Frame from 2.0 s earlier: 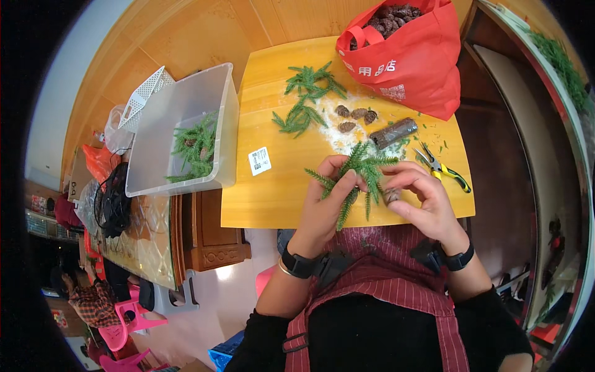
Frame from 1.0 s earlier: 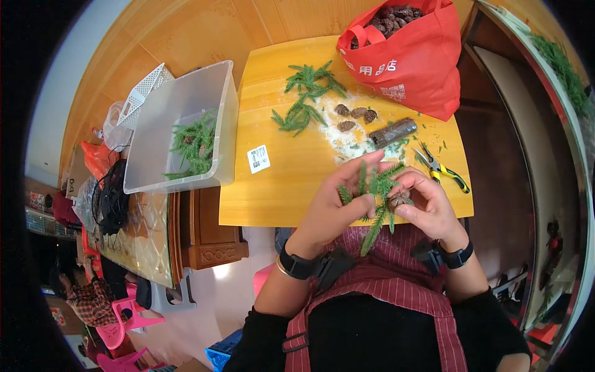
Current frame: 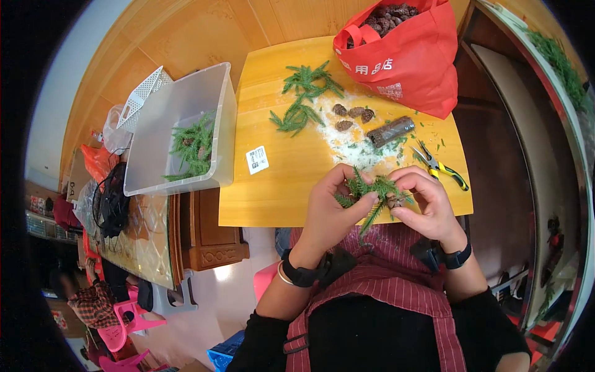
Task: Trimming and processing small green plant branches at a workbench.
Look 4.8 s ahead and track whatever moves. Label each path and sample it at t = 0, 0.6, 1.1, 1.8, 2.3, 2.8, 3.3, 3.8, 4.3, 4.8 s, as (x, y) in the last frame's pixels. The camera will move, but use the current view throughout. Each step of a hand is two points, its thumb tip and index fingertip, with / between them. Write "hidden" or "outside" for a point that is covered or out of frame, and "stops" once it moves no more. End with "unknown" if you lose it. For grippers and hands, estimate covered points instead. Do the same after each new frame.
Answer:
green fir sprig: (374, 192) (374, 190) (387, 205) (411, 224) (380, 184) (376, 185) (376, 194) (370, 184) (371, 175) (367, 175)
small brown pine cone: (395, 200) (398, 196) (414, 199) (427, 184) (436, 174) (396, 222) (409, 212) (399, 209) (397, 212) (408, 215)
left hand: (373, 196)/(363, 186) (375, 196)/(368, 178) (355, 185)/(366, 174) (396, 213)/(400, 194) (369, 195)/(365, 175) (368, 188)/(364, 169) (370, 193)/(365, 179) (359, 184)/(354, 173) (367, 191)/(361, 184) (361, 185)/(354, 178)
right hand: (394, 213)/(397, 193) (395, 207)/(395, 190) (411, 203)/(402, 181) (413, 204)/(382, 197) (441, 169)/(434, 163) (388, 233)/(395, 212) (400, 220)/(409, 202) (393, 217)/(403, 200) (386, 220)/(400, 205) (398, 219)/(412, 204)

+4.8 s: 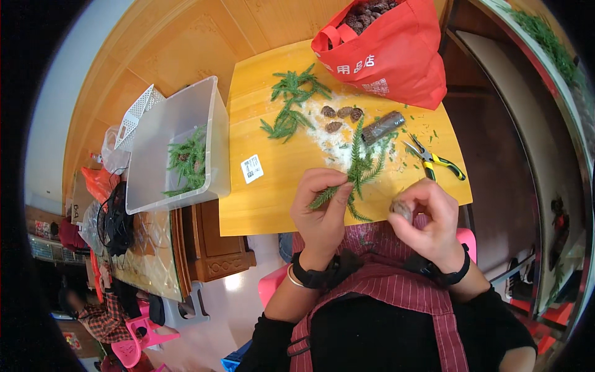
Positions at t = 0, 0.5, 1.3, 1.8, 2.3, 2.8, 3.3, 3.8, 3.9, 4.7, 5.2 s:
green fir sprig: (355, 175) (358, 175) (363, 177) (363, 177) (362, 172) (361, 176) (356, 174) (347, 177) (345, 178) (361, 181) (365, 184)
small brown pine cone: (401, 210) (390, 207) (375, 194) (373, 189) (371, 188) (374, 195) (393, 190) (388, 195) (385, 196) (382, 209) (383, 207)
left hand: (350, 185)/(342, 179) (357, 189)/(350, 184) (353, 186)/(347, 178) (358, 187)/(350, 175) (357, 189)/(349, 170) (357, 189)/(348, 169) (356, 185)/(351, 163) (347, 185)/(341, 173) (345, 184)/(338, 173) (348, 190)/(342, 174) (354, 193)/(341, 181)
right hand: (391, 215)/(403, 200) (382, 212)/(395, 198) (375, 205)/(388, 192) (373, 205)/(386, 192) (373, 201)/(384, 189) (374, 207)/(387, 194) (399, 195)/(390, 172) (394, 203)/(382, 176) (391, 205)/(380, 178) (388, 219)/(381, 196) (387, 215)/(383, 196)

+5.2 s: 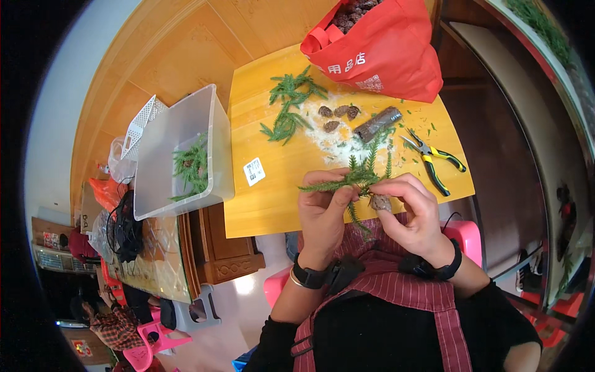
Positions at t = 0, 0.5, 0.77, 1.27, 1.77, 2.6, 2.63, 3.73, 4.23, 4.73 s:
green fir sprig: (360, 180) (369, 186) (371, 187) (372, 192) (368, 218) (388, 228) (388, 227) (387, 194) (388, 201) (373, 221)
small brown pine cone: (379, 202) (378, 200) (379, 201) (381, 203) (371, 213) (353, 229) (353, 230) hidden hidden (372, 236)
yellow and black needle-nose pliers: (430, 153) (430, 153) (430, 153) (430, 153) (430, 153) (430, 153) (430, 153) (430, 153) (429, 154) (443, 154)
left hand: (349, 190)/(336, 178) (364, 201)/(355, 187) (365, 205)/(358, 190) (372, 210)/(358, 195) (378, 223)/(372, 208) (383, 242)/(383, 228) (384, 241)/(384, 227) (388, 215)/(395, 206) (383, 219)/(377, 207) (368, 235)/(356, 212)
right hand: (384, 210)/(378, 191) (380, 210)/(387, 190) (376, 212)/(384, 193) (379, 218)/(388, 197) (388, 223)/(389, 201) (400, 231)/(397, 199) (400, 232)/(396, 200) (399, 201)/(414, 179) (437, 180)/(441, 149) (456, 173)/(452, 165)

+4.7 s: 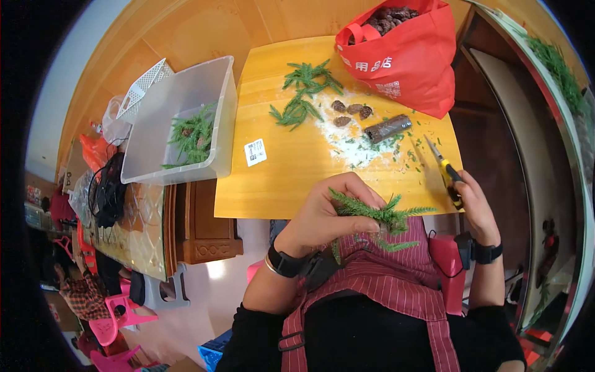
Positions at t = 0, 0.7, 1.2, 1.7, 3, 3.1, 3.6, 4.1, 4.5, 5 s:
green fir sprig: (383, 218) (367, 238) (360, 248) (359, 253) (355, 193) (356, 182) (362, 174) (363, 208) (363, 208) (353, 153)
small brown pine cone: (379, 232) (358, 251) (352, 255) (348, 261) hidden hidden hidden (357, 223) (359, 223) (357, 217)
yellow and black needle-nose pliers: (445, 168) (428, 218) (425, 220) (431, 217) (426, 187) (426, 182) (428, 189) (425, 194) (426, 193) (421, 182)
left hand: (375, 230)/(368, 206) (356, 248)/(355, 223) (346, 256)/(351, 231) (342, 263)/(350, 240) (356, 206)/(348, 191) (354, 193)/(351, 183) (359, 188)/(354, 175) (359, 214)/(349, 186) (361, 212)/(351, 185) (355, 172)/(356, 168)
right hand: (454, 188)/(452, 180) (441, 253)/(454, 226) (442, 247)/(459, 223) (456, 240)/(471, 214) (444, 226)/(467, 200) (443, 222)/(467, 198) (440, 229)/(458, 213) (443, 236)/(455, 206) (442, 235)/(458, 206) (436, 228)/(464, 211)

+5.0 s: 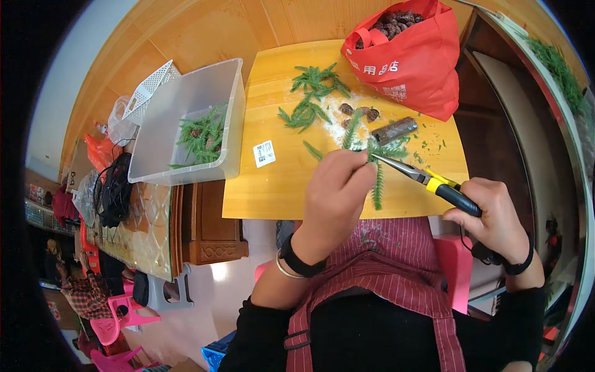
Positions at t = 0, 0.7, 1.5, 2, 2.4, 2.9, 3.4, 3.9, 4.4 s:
green fir sprig: (364, 153) (367, 191) (362, 168) (371, 208) (360, 179) (369, 208) (360, 167) (371, 208) (358, 177)
left hand: (366, 172)/(368, 168) (366, 199)/(356, 173) (362, 181)/(355, 169) (367, 215)/(356, 188) (363, 191)/(353, 174) (366, 216)/(352, 189) (357, 188)/(352, 175) (363, 219)/(359, 192) (362, 193)/(354, 176)
right hand: (444, 226)/(470, 209) (447, 233)/(458, 204) (444, 227)/(456, 205) (445, 234)/(445, 204) (446, 232)/(457, 207) (447, 237)/(450, 207) (439, 229)/(455, 206) (443, 236)/(445, 205) (438, 228)/(458, 207)

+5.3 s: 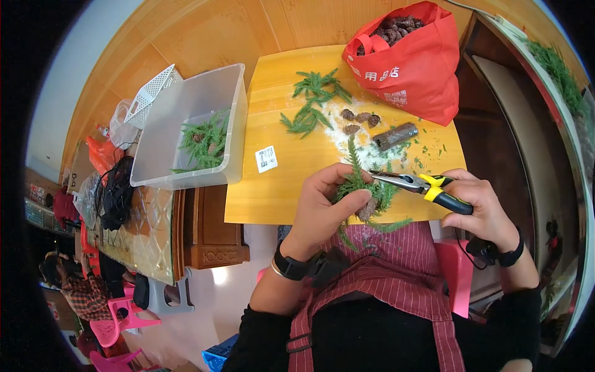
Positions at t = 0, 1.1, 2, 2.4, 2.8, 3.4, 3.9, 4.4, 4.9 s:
green fir sprig: (363, 191) (370, 212) (367, 203) (367, 206) (359, 175) (355, 165) (355, 162) (358, 164) (354, 178)
small brown pine cone: (365, 209) (357, 219) (357, 216) (358, 218) hidden hidden hidden hidden hidden
left hand: (365, 195)/(366, 176) (357, 195)/(366, 183) (355, 198)/(359, 184) (357, 199)/(361, 183) (358, 187)/(353, 177) (356, 185)/(354, 174) (356, 184)/(356, 175) (356, 187)/(357, 177) (356, 191)/(350, 173)

